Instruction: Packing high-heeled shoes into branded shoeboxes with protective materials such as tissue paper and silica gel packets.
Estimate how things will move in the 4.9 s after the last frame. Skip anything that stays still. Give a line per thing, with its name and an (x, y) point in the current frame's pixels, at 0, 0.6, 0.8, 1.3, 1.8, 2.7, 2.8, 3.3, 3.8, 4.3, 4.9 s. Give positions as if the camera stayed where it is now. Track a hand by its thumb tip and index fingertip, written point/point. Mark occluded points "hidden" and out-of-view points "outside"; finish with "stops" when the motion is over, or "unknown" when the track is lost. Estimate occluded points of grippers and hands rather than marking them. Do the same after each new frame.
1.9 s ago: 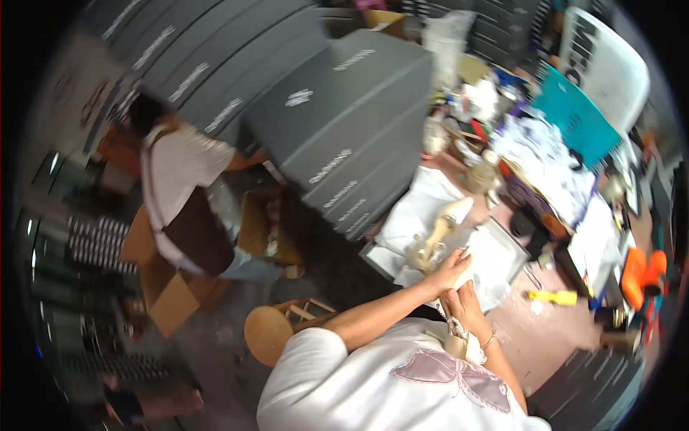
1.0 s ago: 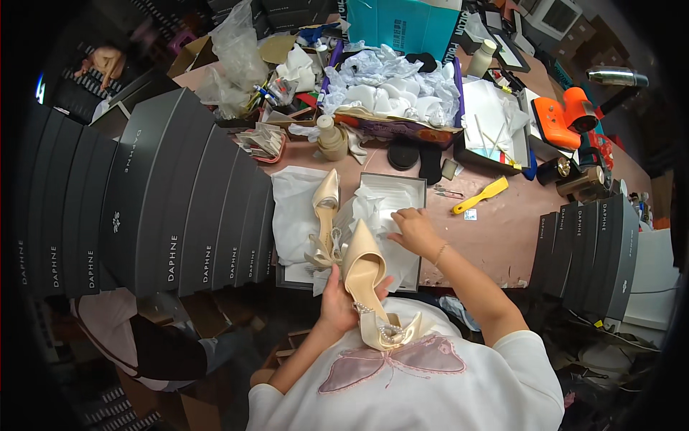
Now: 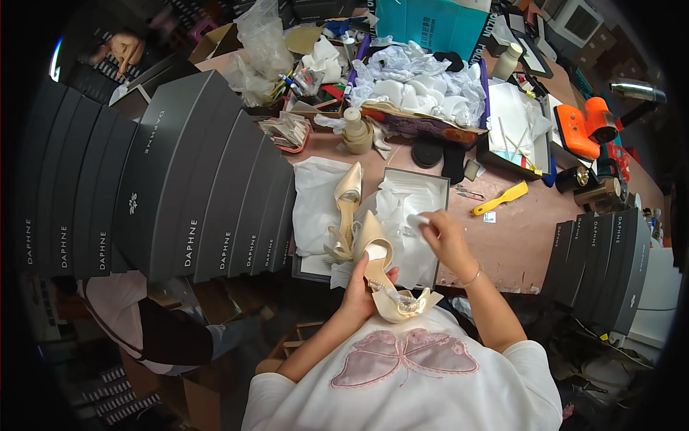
cream satin high-heeled shoe: (380, 275) (377, 274) (377, 272) (399, 269) (405, 256) (428, 255) (421, 254) (431, 249) (430, 233) (446, 255) (470, 261)
cream satin high-heeled shoe: (347, 211) (347, 211) (347, 211) (347, 211) (347, 211) (347, 211) (347, 211) (347, 211) (379, 220) (405, 237) (425, 249)
crumpled tissue wad: (416, 221) (409, 222) (401, 252) (400, 240) (410, 230) (441, 232) (429, 228) (432, 227) hidden hidden hidden
left hand: (364, 253)/(382, 256) (364, 258)/(381, 260) (357, 255)/(381, 254) (386, 246)/(405, 253) (397, 236)/(419, 245) (417, 240)/(430, 235) (410, 247)/(418, 242) (341, 221)/(353, 213) (380, 260)/(388, 247) (405, 264)/(413, 257) (430, 236)/(441, 244)
right hand: (422, 230)/(423, 222) (411, 229)/(410, 217) (408, 261)/(405, 242) (398, 256)/(408, 247) (417, 236)/(425, 205) (423, 276)/(417, 261) (417, 273)/(412, 256) (421, 271)/(420, 246) (418, 269)/(414, 264) (439, 276)/(428, 274) (476, 253)/(462, 256)

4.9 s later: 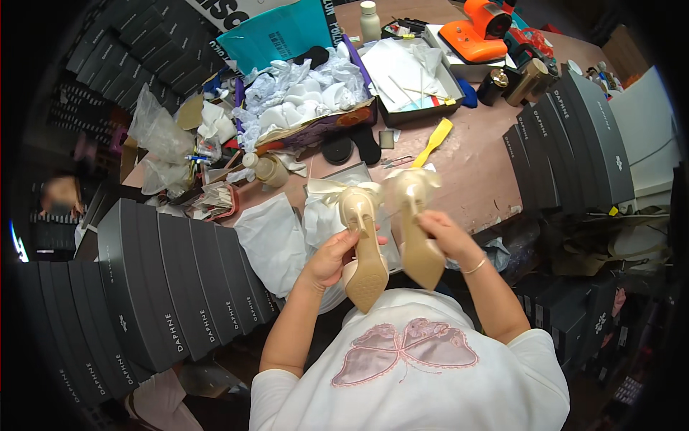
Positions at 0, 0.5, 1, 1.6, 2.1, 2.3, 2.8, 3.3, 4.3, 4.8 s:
cream satin high-heeled shoe: (418, 226) (458, 190) (458, 190) (458, 190) (458, 190) (458, 190) (442, 198) (401, 281) (378, 269) (382, 231)
cream satin high-heeled shoe: (362, 241) (389, 272) (416, 253) (418, 259) (439, 234) (462, 244) hidden hidden hidden hidden
white fabric dust bag: (321, 224) (321, 224) (321, 224) (342, 218) (437, 223) (469, 237) (533, 233) (470, 182) stops
white fabric dust bag: (271, 240) (271, 240) (271, 240) (271, 240) (271, 240) (271, 240) (271, 240) (271, 240) (263, 211) (286, 254)
left hand: (355, 229)/(377, 228) (385, 282)/(385, 273) (312, 197)/(311, 183) (347, 230)/(353, 212) (448, 296)/(465, 285) (464, 313)/(483, 303) (443, 193)/(434, 185) (409, 278)/(418, 273) (274, 236)/(268, 239) (312, 270)/(315, 236)
right hand: (419, 216)/(409, 226) (420, 255)/(397, 235) (467, 279)/(439, 256) (446, 263)/(420, 242) (427, 277)/(425, 252) (477, 248)/(458, 233) (513, 260)/(523, 240) (457, 264)/(435, 212) (441, 284)/(402, 262) (425, 218)/(390, 224)

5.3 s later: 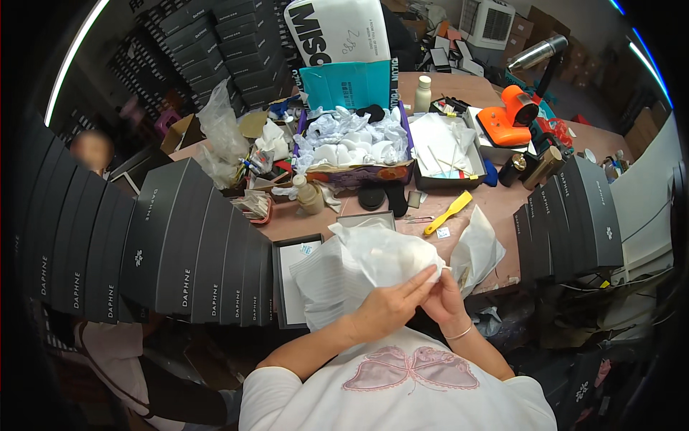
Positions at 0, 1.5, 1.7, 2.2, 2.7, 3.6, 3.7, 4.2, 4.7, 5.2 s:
cream satin high-heeled shoe: hidden hidden hidden hidden hidden hidden hidden hidden (363, 272) (371, 257)
white fabric dust bag: (477, 250) (477, 250) (477, 250) (477, 250) (477, 250) (477, 250) (477, 250) (501, 246) (347, 252) (367, 258)
white fabric dust bag: (388, 255) (458, 298) (462, 294) (433, 282) (387, 250) (365, 254) (365, 254) (365, 254) hidden hidden
ribbed white tissue paper liner: (331, 282) (364, 265) (368, 249) (418, 250) stops
small silica gel packet: hidden hidden (358, 265) (372, 260) hidden hidden hidden hidden hidden hidden
left hand: (410, 301)/(430, 276) (356, 232)/(350, 230) (391, 221)/(392, 226) (362, 255)/(366, 247) (351, 269)/(350, 240) (371, 286)/(361, 261) (379, 283)/(368, 256) (394, 248)/(394, 239) (364, 279)/(390, 277) (362, 250)/(342, 238)
right hand: (425, 271)/(410, 258) (466, 304)/(467, 289) (470, 300)/(465, 285) (440, 271)/(435, 270) (392, 269)/(383, 258) (458, 273)/(459, 257) (463, 272)/(463, 258) (508, 225)/(507, 221) (368, 335)/(365, 339) (376, 290)/(387, 260)

